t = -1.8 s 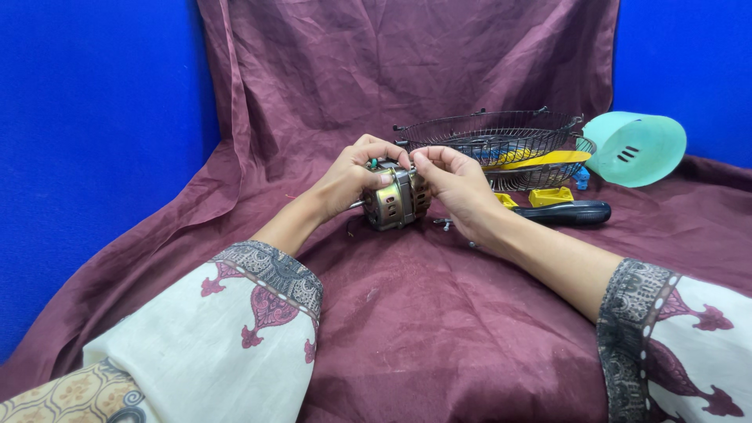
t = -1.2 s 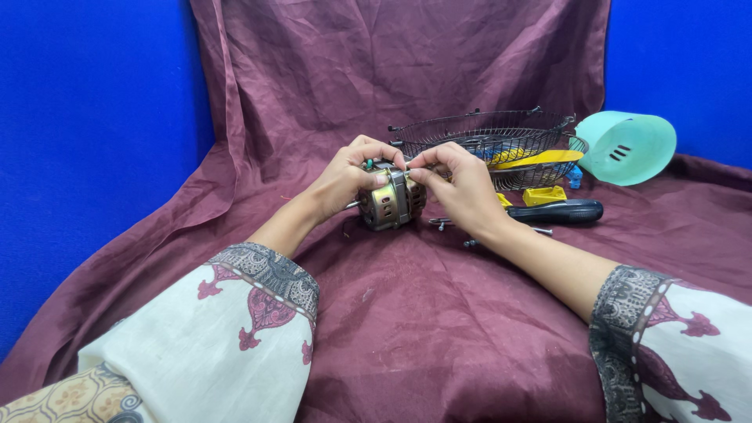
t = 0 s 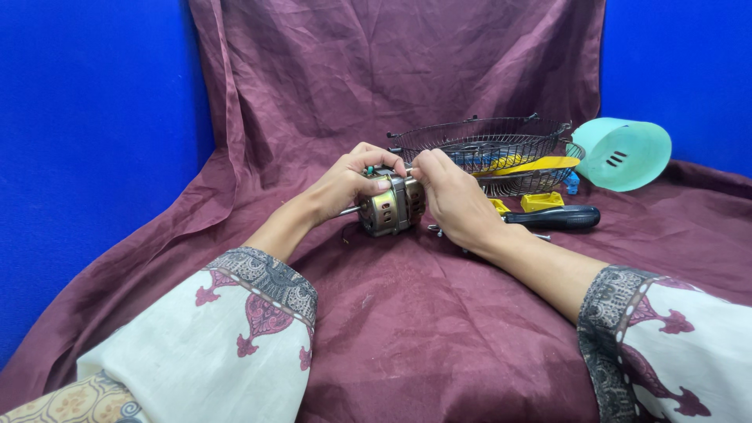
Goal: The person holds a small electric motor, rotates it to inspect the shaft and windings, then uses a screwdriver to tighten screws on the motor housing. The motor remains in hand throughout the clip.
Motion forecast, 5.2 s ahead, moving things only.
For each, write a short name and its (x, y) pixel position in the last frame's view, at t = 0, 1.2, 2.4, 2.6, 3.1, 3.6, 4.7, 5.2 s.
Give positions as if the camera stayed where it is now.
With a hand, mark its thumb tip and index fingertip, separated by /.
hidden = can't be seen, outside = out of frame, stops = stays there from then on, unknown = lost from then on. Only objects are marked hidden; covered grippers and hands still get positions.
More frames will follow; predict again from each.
tiny metal nut: (409, 172) (406, 179) (408, 175) (407, 174) (413, 209) (419, 246) (403, 177) (403, 176)
right hand: (420, 174)/(417, 171) (414, 180)/(416, 172) (413, 177)/(415, 171) (413, 173)/(420, 174) (434, 245)/(428, 239) (431, 248)/(420, 245) (410, 177)/(411, 173) (410, 178)/(414, 172)

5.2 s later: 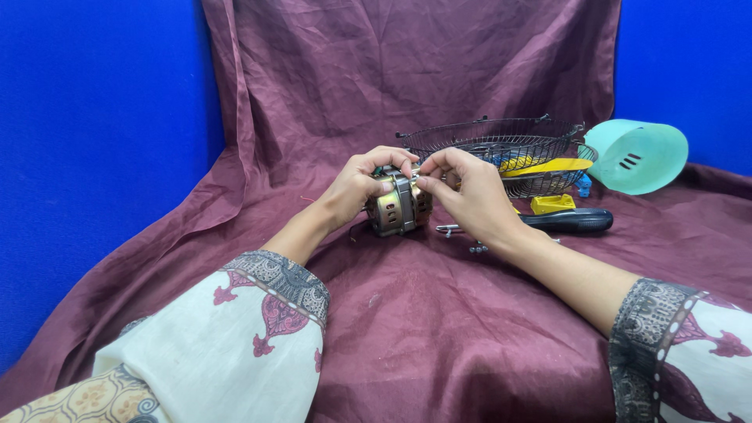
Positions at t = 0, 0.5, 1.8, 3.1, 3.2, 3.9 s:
black-handled screwdriver: (544, 221) (544, 221) (544, 221) (533, 227) (535, 226) (514, 213)
left hand: (386, 194)/(407, 178) (386, 194)/(407, 177) (392, 192)/(409, 175) (379, 223)/(424, 137) (378, 219)/(423, 137) (406, 214)/(399, 178)
right hand: (422, 179)/(425, 173) (423, 179)/(421, 172) (421, 163)/(420, 178) (546, 235)/(528, 212) (557, 233)/(540, 215) (516, 220)/(508, 199)

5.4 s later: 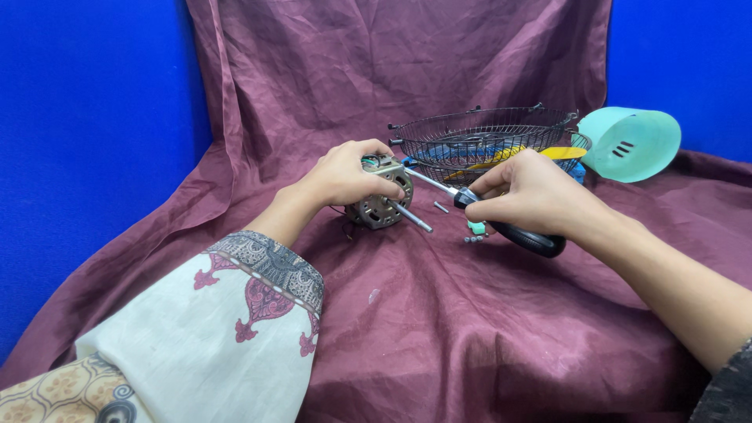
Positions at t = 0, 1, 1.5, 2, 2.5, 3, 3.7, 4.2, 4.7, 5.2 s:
small metal electric motor: (378, 195) (377, 192) (379, 193) (377, 193) (378, 193) (385, 174) (386, 183) (377, 186) (369, 191) (369, 193)
black-handled screwdriver: (475, 203) (475, 201) (477, 200) (480, 201) (477, 201) (475, 181) (482, 168) (470, 170) stops
left hand: (395, 196)/(390, 163) (396, 193)/(386, 156) (395, 194)/(388, 157) (396, 195)/(392, 155) (395, 194)/(386, 153) (408, 179)/(367, 123) (405, 203)/(366, 135) (409, 208)/(356, 154) (353, 170)/(350, 169) (352, 173)/(351, 174)
right hand: (470, 213)/(468, 200) (470, 202)/(466, 212) (474, 196)/(469, 212) (478, 196)/(473, 212) (472, 199)/(467, 216) (470, 185)/(464, 187) (484, 180)/(469, 161) (473, 188)/(455, 155) (475, 187)/(461, 161) (498, 186)/(482, 157)

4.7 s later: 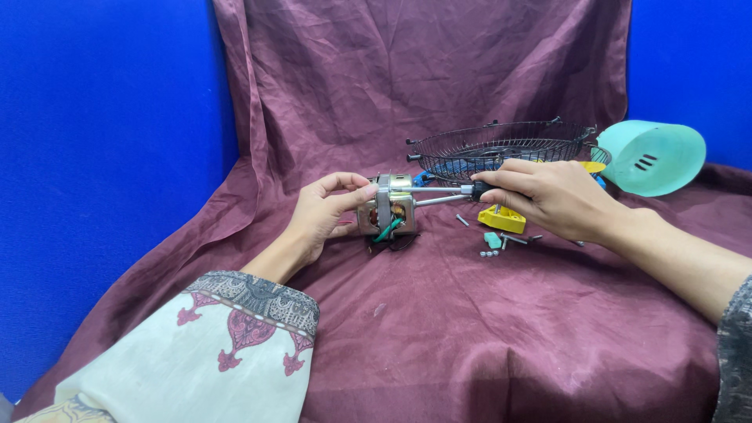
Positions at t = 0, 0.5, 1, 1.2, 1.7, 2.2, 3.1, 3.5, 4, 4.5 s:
black-handled screwdriver: (482, 190) (485, 186) (485, 188) (484, 180) (487, 168) stops
right hand: (492, 205)/(478, 179) (516, 203)/(498, 175) (535, 190)/(518, 168) (537, 171)/(529, 161) (556, 135)/(547, 148) (570, 130)/(542, 147) (572, 140)/(549, 149) (571, 150)/(555, 131) (574, 146)/(549, 140) (569, 133)/(550, 152)

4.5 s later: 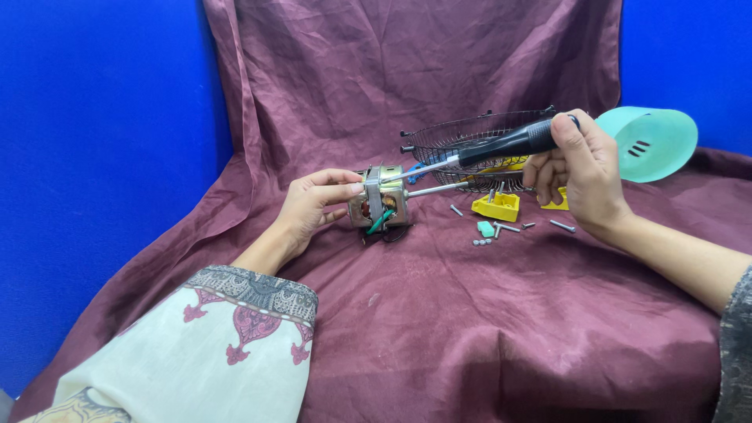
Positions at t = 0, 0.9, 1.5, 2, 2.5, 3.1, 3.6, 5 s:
right hand: (563, 117)/(544, 137) (562, 131)/(534, 125) (561, 119)/(540, 149) (563, 121)/(556, 129) (568, 125)/(547, 129) (568, 127)/(550, 125) (567, 122)/(543, 127) (563, 131)/(535, 135)

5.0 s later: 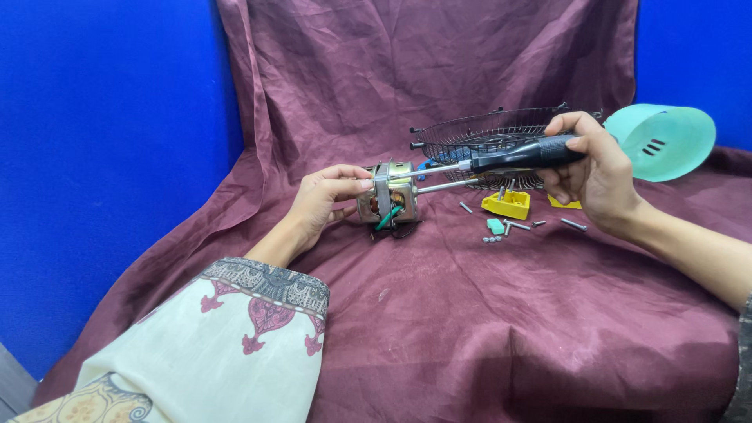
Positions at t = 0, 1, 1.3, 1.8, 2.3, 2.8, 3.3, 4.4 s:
left hand: (366, 183)/(369, 177) (366, 184)/(370, 178) (365, 184)/(369, 178) (365, 184)/(369, 178) (366, 186)/(369, 180) (370, 198)/(368, 184) (372, 191)/(371, 181) (365, 181)/(366, 178)
right hand: (578, 130)/(549, 134) (569, 114)/(530, 140) (582, 122)/(547, 140) (571, 140)/(552, 124) (564, 137)/(559, 128) (561, 158)/(545, 145) (554, 146)/(547, 142) (542, 136)/(533, 151)

